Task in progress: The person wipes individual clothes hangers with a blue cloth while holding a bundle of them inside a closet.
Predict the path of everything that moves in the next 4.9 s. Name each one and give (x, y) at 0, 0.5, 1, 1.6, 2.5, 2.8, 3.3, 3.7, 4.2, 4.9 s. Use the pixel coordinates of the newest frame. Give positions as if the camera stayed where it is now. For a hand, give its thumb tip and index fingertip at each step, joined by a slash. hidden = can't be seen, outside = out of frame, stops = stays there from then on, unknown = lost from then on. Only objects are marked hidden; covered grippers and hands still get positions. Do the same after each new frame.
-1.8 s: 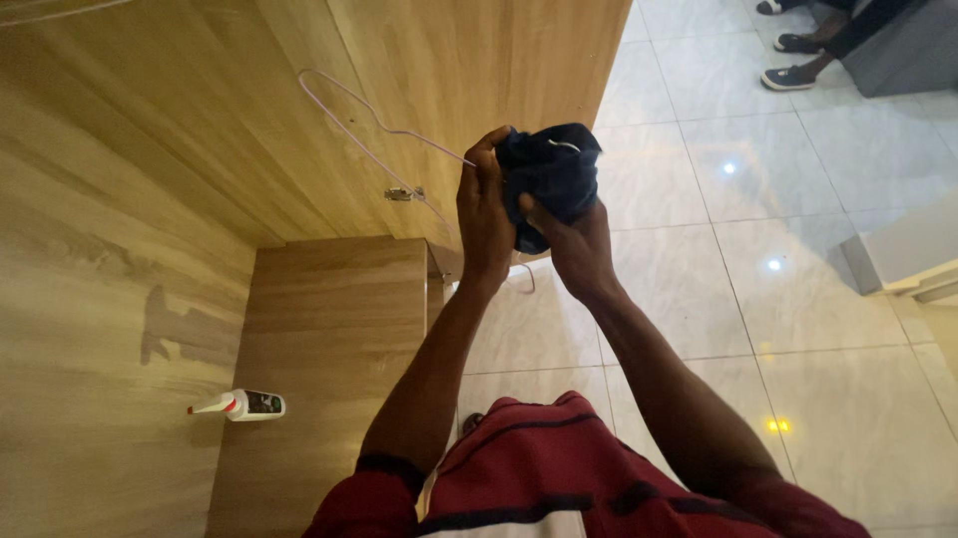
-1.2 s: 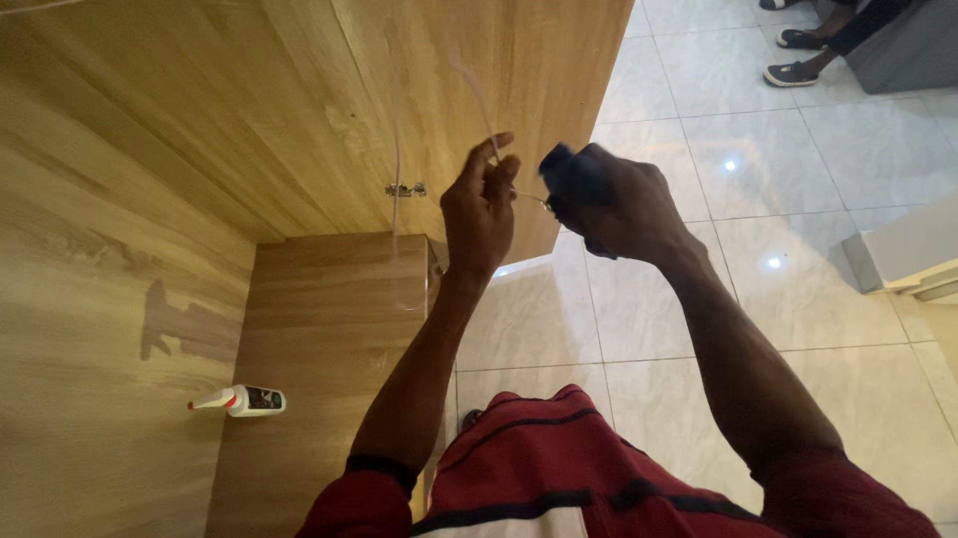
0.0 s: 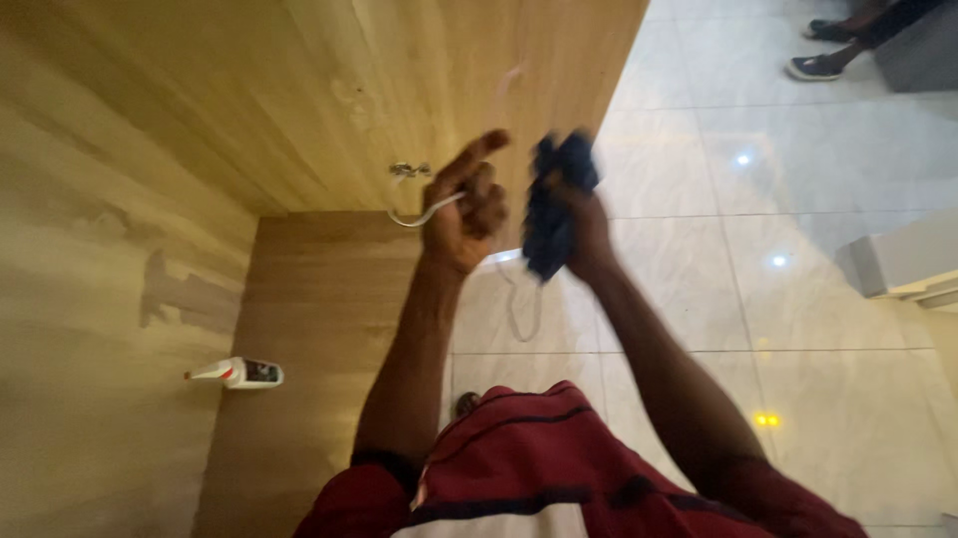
blue cloth: (554, 202) (606, 95) (328, 287) outside (315, 167) (375, 142) (407, 130) (437, 95) (532, 13) (502, 117)
pink wire hanger: (512, 209) (546, 193) outside outside hidden hidden hidden hidden hidden hidden
white wire hanger: hidden hidden hidden hidden outside outside outside outside (298, 74) (496, 159)
left hand: (469, 146)/(502, 138) (497, 179)/(531, 176) outside outside (40, 184)/outside outside outside outside (326, 54)/(338, 44) (487, 128)/(485, 140)
right hand: (556, 177)/(544, 173) (595, 88)/(585, 84) (323, 290)/(308, 269) outside (296, 146)/(286, 142) (368, 117)/(360, 108) (403, 106)/(399, 96) (433, 71)/(429, 55) (505, 20)/outside (523, 126)/(520, 90)

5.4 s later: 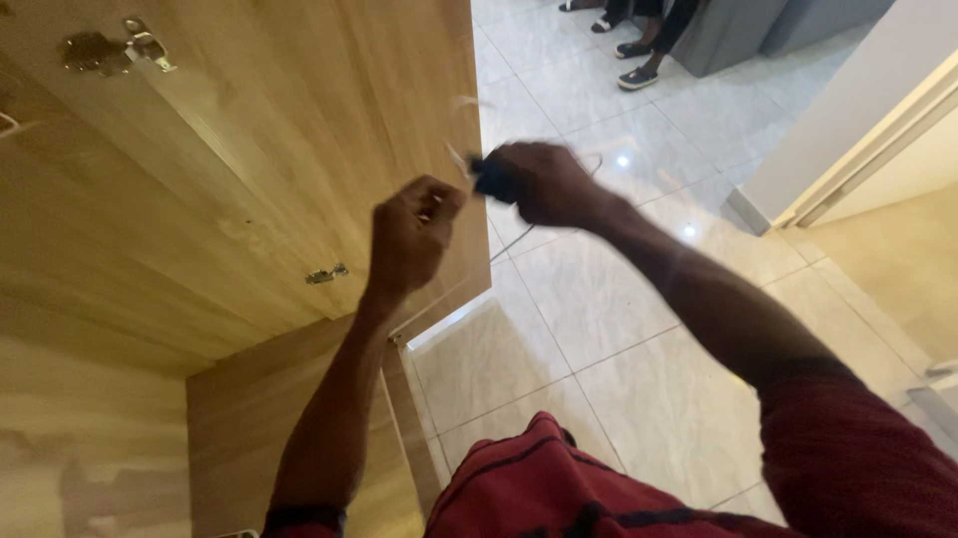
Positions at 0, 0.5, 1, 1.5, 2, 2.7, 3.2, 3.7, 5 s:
blue cloth: (495, 176) (517, 158) (522, 140) (531, 112) (498, 149) (445, 207) (434, 227) (485, 177) (476, 146)
white wire hanger: (482, 232) (458, 217) (429, 205) (418, 196) (428, 200) (375, 169) (316, 166) (378, 159) (438, 256)
left hand: (458, 192)/(454, 203) (430, 175)/(421, 180) (393, 160)/(385, 171) (342, 165)/(360, 174) (367, 186)/(384, 192) (305, 157)/(327, 151) (200, 122)/(222, 97) (327, 181)/(334, 159) (423, 160)/(440, 167)
right hand: (513, 188)/(492, 168) (513, 176)/(510, 156) (521, 151)/(516, 144) (549, 85)/(528, 74) (499, 141)/(507, 125) (441, 156)/(418, 165) (418, 189)/(412, 187) (494, 142)/(477, 140) (469, 82)/(453, 100)

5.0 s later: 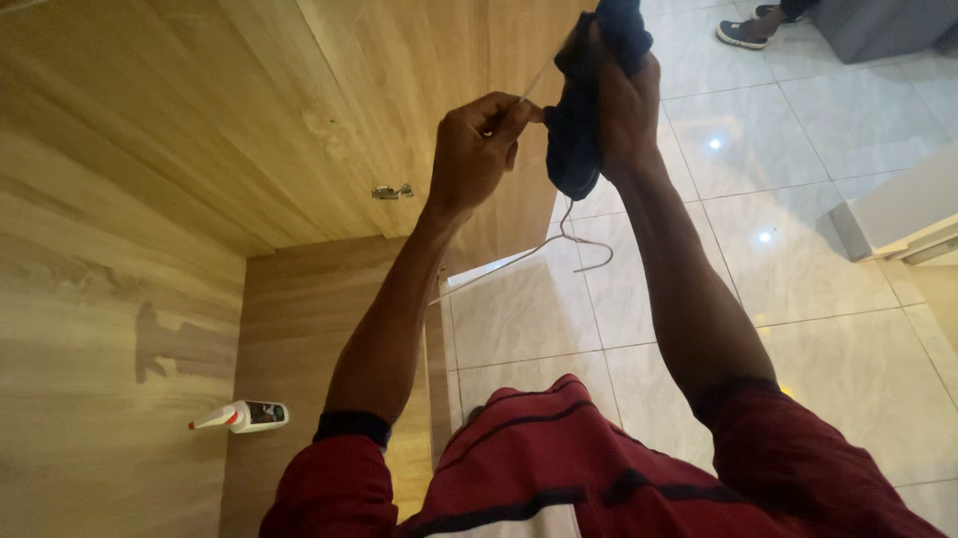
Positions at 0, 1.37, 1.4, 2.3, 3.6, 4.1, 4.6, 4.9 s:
blue cloth: (584, 102) (574, 154) (563, 164) (572, 126) (617, 93) (528, 181) (584, 198) (511, 208)
white wire hanger: (516, 202) (517, 205) (512, 205) (517, 236) (552, 207) (490, 187) (492, 129) (481, 100)
left hand: (526, 104)/(538, 115) (507, 109)/(519, 117) (503, 104)/(516, 110) (518, 153)/(524, 158) (529, 198)/(556, 170) (425, 123)/(449, 90) (440, 60)/(443, 27) (435, 45)/(436, 29)
right hand: (599, 31)/(574, 48) (573, 104)/(550, 87) (564, 112)/(543, 94) (566, 68)/(558, 63) (645, 23)/(594, 32) (528, 133)/(510, 153) (607, 161)/(600, 162) (513, 189)/(509, 170)

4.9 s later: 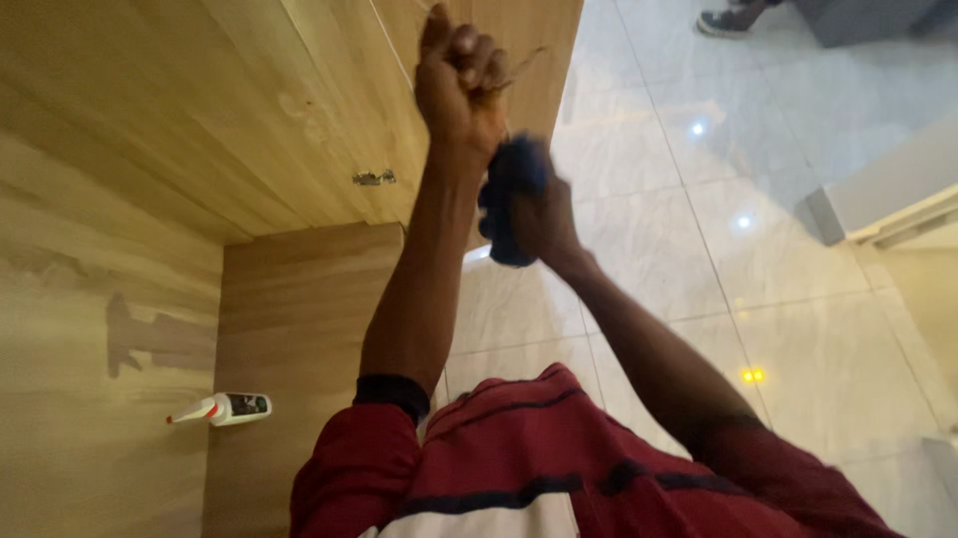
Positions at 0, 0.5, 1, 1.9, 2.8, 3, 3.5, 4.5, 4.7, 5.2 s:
blue cloth: (512, 197) (588, 115) (555, 102) (72, 361) (76, 342) (177, 250) (280, 163) (395, 170) (435, 210) (453, 215)
white wire hanger: (486, 82) (436, 124) (421, 152) outside outside outside outside outside outside hidden
white wire hanger: hidden hidden hidden hidden hidden outside outside (302, 200) (355, 182) (361, 215)
left hand: (439, 17)/outside (463, 34)/(457, 27) (502, 138)/(508, 129) outside outside outside outside (398, 201)/(374, 166) (415, 227)/(415, 204) (368, 143)/(402, 144)
right hand: (515, 178)/(511, 157) (569, 102)/(576, 91) (562, 42)/(545, 53) outside outside (135, 175)/(118, 174) (251, 75)/(239, 91) (344, 146)/(355, 132) (391, 162)/(395, 174) (398, 164)/(406, 179)

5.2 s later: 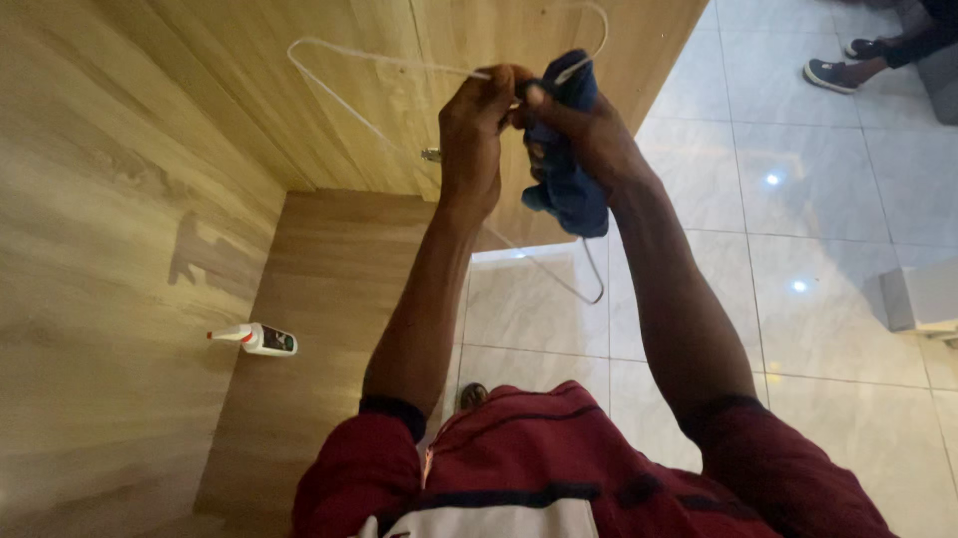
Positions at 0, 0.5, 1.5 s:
blue cloth: (566, 149) (577, 173) (542, 187)
white wire hanger: (472, 142) (471, 142) (461, 161)
left hand: (503, 69)/(527, 78) (502, 70)/(526, 66) (474, 84)/(495, 89)
right hand: (530, 91)/(527, 110) (548, 126)/(539, 122) (524, 151)/(527, 140)

